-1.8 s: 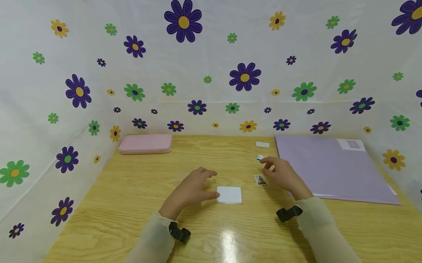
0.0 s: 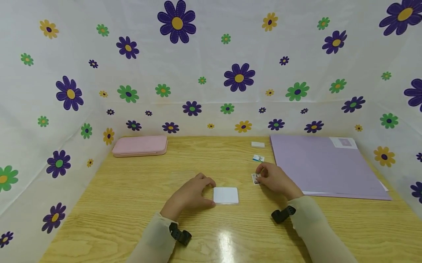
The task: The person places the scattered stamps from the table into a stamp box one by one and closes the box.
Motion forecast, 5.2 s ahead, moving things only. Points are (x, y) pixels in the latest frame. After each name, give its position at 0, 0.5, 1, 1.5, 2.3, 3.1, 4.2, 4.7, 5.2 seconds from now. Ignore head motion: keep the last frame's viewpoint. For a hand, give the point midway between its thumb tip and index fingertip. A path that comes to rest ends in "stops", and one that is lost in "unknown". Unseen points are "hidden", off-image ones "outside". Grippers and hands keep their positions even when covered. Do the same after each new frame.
brown picture stamp: (256, 179) (257, 180) (255, 178) (250, 174) (238, 179) (223, 185) (218, 192) stops
right hand: (256, 174) (257, 174) (257, 173) (253, 170) (240, 174) (226, 179) (220, 186) stops

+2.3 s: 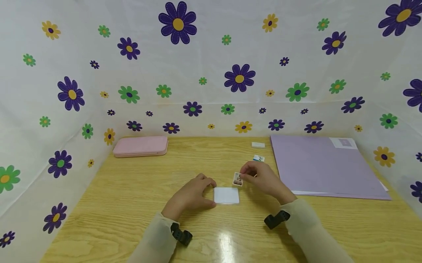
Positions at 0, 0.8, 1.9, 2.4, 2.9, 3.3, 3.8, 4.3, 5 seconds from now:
brown picture stamp: (238, 179) (223, 185) (219, 192) stops
right hand: (241, 174) (226, 179) (221, 186) (221, 187) (221, 187) (221, 188) (221, 188) (222, 184) (234, 173)

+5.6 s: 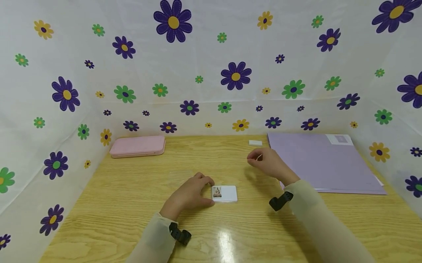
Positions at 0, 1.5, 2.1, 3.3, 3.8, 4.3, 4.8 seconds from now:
white stamp with blue-green stripe: (256, 156) (256, 156) (255, 156) (254, 156) (248, 158) (244, 159) (238, 168)
right hand: (248, 160) (258, 154) (258, 155) (257, 156) (251, 158) (247, 157) (240, 165)

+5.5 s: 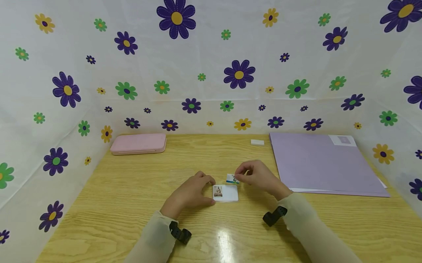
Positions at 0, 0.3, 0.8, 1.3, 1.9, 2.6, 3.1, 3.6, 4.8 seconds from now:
white stamp with blue-green stripe: (233, 179) (231, 184) (230, 190) stops
left hand: (216, 191) (217, 191) (216, 191) (216, 191) (216, 191) (216, 191) (216, 191) (216, 189) (191, 179)
right hand: (235, 175) (234, 179) (232, 184) (232, 187) (232, 187) (233, 186) (234, 181) (232, 177) (205, 172)

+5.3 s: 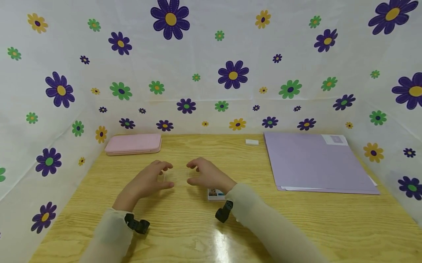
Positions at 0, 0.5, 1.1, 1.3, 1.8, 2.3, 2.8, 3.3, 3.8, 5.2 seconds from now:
clear plastic box lid: (176, 177) (176, 177) (177, 177) (177, 176) (177, 177) (181, 175) (189, 174) (200, 175) (214, 179) (219, 190)
left hand: (176, 175) (174, 174) (173, 176) (174, 176) (173, 177) (176, 174) (183, 173) (194, 175) (207, 177) (214, 188)
right hand: (189, 172) (188, 173) (186, 174) (186, 175) (187, 174) (190, 172) (198, 172) (209, 173) (222, 176) (229, 188)

